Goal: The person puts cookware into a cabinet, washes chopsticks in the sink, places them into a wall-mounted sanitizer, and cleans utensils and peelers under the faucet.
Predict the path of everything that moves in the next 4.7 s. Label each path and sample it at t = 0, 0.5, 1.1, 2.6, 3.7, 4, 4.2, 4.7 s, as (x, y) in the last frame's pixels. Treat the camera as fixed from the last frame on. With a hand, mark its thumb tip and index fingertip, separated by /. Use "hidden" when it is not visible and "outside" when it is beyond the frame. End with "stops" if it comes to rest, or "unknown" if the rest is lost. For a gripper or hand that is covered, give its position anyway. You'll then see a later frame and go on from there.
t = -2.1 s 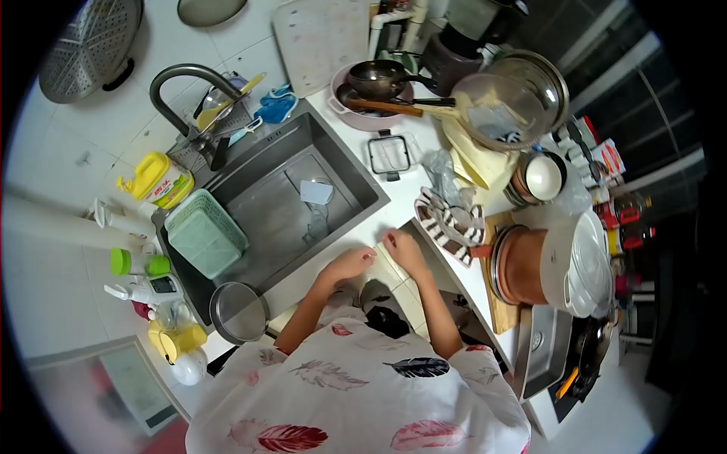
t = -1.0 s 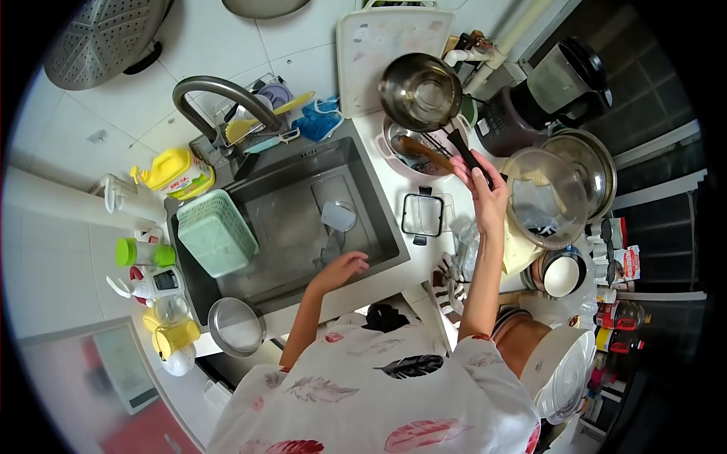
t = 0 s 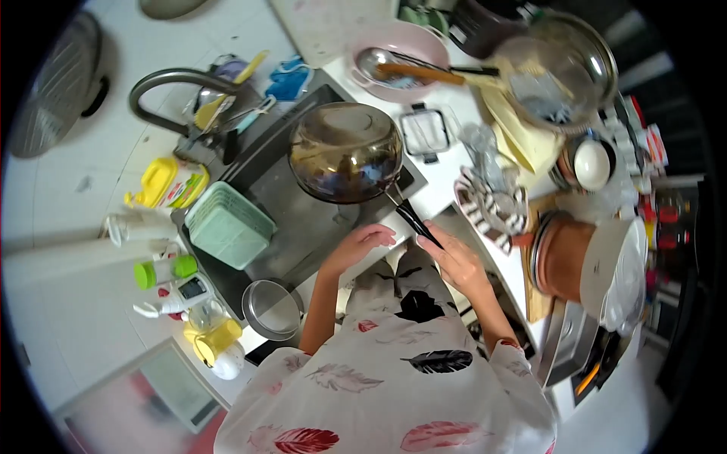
steel saucepan with black handle: (345, 153) (461, 264) (473, 338) (458, 277) (456, 262) (463, 262) (459, 268) (436, 267)
black-framed cabinet door: hidden hidden (411, 261) (401, 266) (314, 258) hidden hidden hidden
left hand: (383, 233)/(391, 233) (420, 306)/(420, 310) (462, 339)/(464, 340) (395, 284)/(398, 284) (373, 271)/(377, 267) (403, 284)/(407, 282) (434, 288)/(432, 291) (428, 283)/(424, 281)
right hand: (439, 253)/(425, 238) (488, 326)/(486, 314) (492, 354)/(488, 349) (476, 295)/(471, 294) (465, 282)/(462, 284) (468, 286)/(465, 289) (460, 297)/(460, 300) (442, 293)/(439, 294)

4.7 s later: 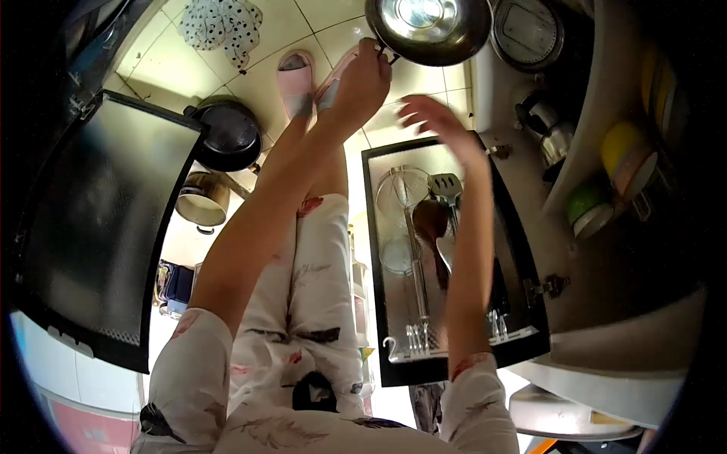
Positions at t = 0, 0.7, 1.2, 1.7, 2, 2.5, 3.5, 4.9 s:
steel saucepan with black handle: (429, 23) (460, 14) (528, 23) (529, 31) (531, 32) (531, 32) (531, 32) hidden
clear glass dish: (527, 32) (538, 27) (538, 102) (547, 78) (541, 50) (531, 32) hidden hidden
left hand: (385, 58)/(375, 48) (405, 30)/(407, 18) (495, 59)/(495, 46) (513, 85)/(504, 55) (487, 108)/(491, 102) (418, 112)/(421, 108) unknown
right hand: (419, 105)/(406, 102) (532, 46)/(526, 41) (536, 116)/(533, 115) (558, 88)/(562, 86) (555, 59)/(559, 59) (548, 77)/(567, 81) unknown

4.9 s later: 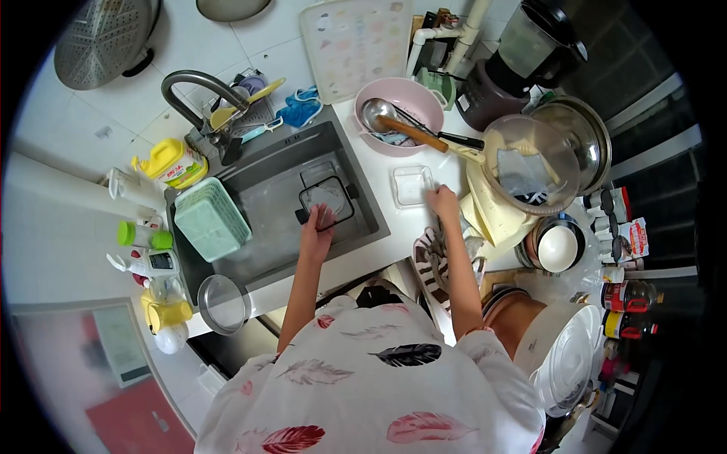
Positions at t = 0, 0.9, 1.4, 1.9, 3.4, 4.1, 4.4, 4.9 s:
black-rimmed container lid: (326, 203) (267, 231) (244, 247) (252, 235) (238, 153) (308, 203) (326, 227) (362, 341)
clear square food container: (412, 186) (317, 171) (241, 171) (261, 172) (342, 168) (372, 213) (395, 267) (418, 333)
left hand: (313, 210)/(318, 207) (258, 239)/(266, 238) (241, 260)/(246, 253) (249, 244)/(251, 240) (246, 159)/(241, 155) (302, 205)/(308, 203) (312, 242)/(322, 235) (354, 353)/(363, 351)
right hand: (433, 196)/(439, 191) (346, 162)/(345, 145) (245, 153)/(229, 139) (273, 158)/(265, 140) (362, 178)/(363, 162) (389, 230)/(402, 216) (399, 284)/(397, 288) (425, 352)/(439, 345)

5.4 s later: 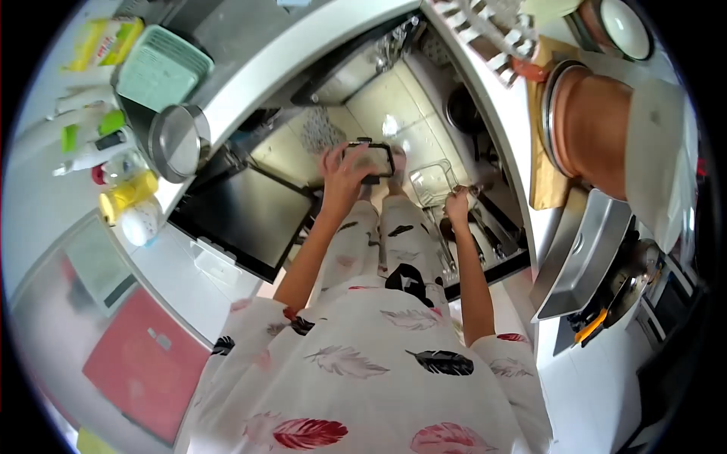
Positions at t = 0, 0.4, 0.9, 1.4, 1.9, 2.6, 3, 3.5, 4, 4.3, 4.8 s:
black-rimmed container lid: (368, 160) (375, 174) (399, 169) (406, 157) (420, 140) (433, 133) (469, 114) (469, 114) (469, 114) hidden hidden
clear square food container: (433, 184) (438, 182) (467, 127) (471, 114) (460, 114) (460, 114) (460, 114) (460, 114) hidden hidden hidden
left hand: (354, 178)/(374, 170) (374, 178)/(371, 171) (398, 170)/(395, 166) (406, 155)/(404, 154) (416, 139)/(417, 137) (415, 144)/(412, 144) (404, 154)/(408, 157) (406, 157)/(409, 159) (401, 174)/(405, 166) (370, 171)/(373, 160) (339, 55)/(346, 51)
right hand: (452, 194)/(457, 186) (451, 196)/(447, 198) (476, 139)/(471, 142) (479, 124)/(474, 125) (460, 126)/(457, 130) (446, 132)/(442, 134) (471, 119)/(477, 119) (472, 134)/(476, 138) (422, 197)/(430, 187) (380, 178)/(385, 166) outside

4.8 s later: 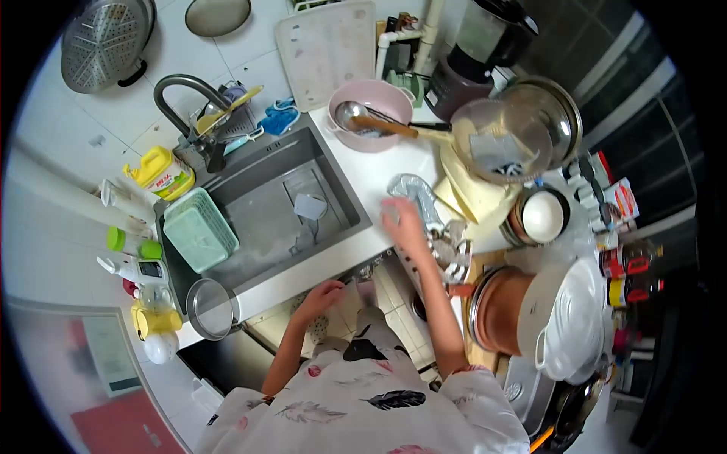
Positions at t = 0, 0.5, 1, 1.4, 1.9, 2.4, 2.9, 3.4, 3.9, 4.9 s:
wooden rolling pin: (384, 126) (383, 124) (380, 124) (376, 120) (375, 116) (369, 122) (323, 185) (370, 178) (376, 184) (376, 184)
black chopsticks: (386, 117) (386, 117) (382, 117) (385, 125) (379, 131) (364, 132) (276, 196) (309, 197) (316, 203) (307, 224)
left hand: (338, 292)/(341, 288) (344, 248)/(350, 245) (315, 234)/(321, 231) (315, 230)/(322, 228) (323, 230)/(330, 228) (310, 211)/(320, 211) (273, 188)/(279, 185) (312, 186)/(314, 187) (322, 186)/(325, 187) (310, 211)/(313, 208)
right hand: (385, 218)/(387, 205) (391, 123)/(392, 121) (385, 130)/(386, 123) (377, 129)/(382, 128) (371, 125)/(378, 124) (364, 139)/(371, 129) (325, 206)/(328, 196) (374, 162)/(381, 156) (388, 122)/(382, 117) (393, 132)/(385, 122)

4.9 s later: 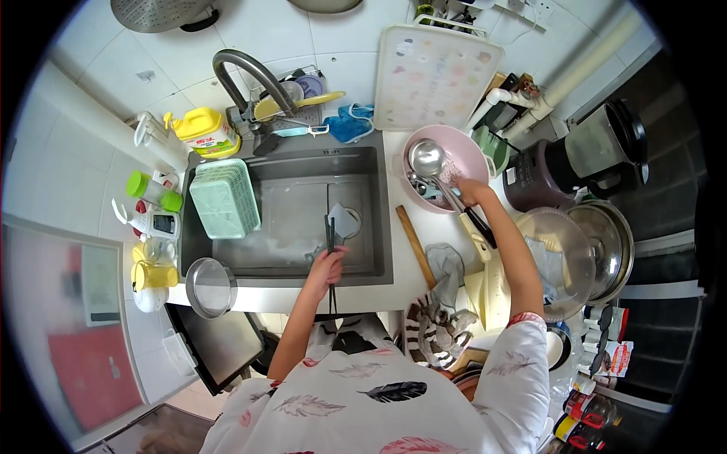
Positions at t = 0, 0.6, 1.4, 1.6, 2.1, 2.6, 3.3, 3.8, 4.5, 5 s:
black chopsticks: (332, 261) (316, 255) (317, 254) (291, 228) (269, 153) (315, 191) (336, 192) (305, 193) (300, 203) (320, 191)
bunch of metal spoons: (437, 188) (444, 190) (459, 190) (475, 176) (339, 181) (335, 188) (334, 199) (311, 176) (311, 196) (334, 183)
left hand: (340, 254)/(345, 251) (325, 245)/(331, 242) (328, 246)/(335, 242) (301, 212)/(304, 206) (272, 157)/(266, 139) (319, 187)/(324, 191) (340, 164)/(342, 176) (322, 188)/(318, 192) (310, 193)/(319, 194) (335, 180)/(342, 191)
right hand: (458, 197)/(454, 180) (462, 202)/(459, 191) (473, 192)/(479, 193) (498, 183)/(505, 185) (373, 188)/(385, 195) (350, 196)/(354, 206) (339, 205)/(344, 208) (267, 157)/(271, 158) (312, 203)/(316, 201) (341, 181)/(337, 188)

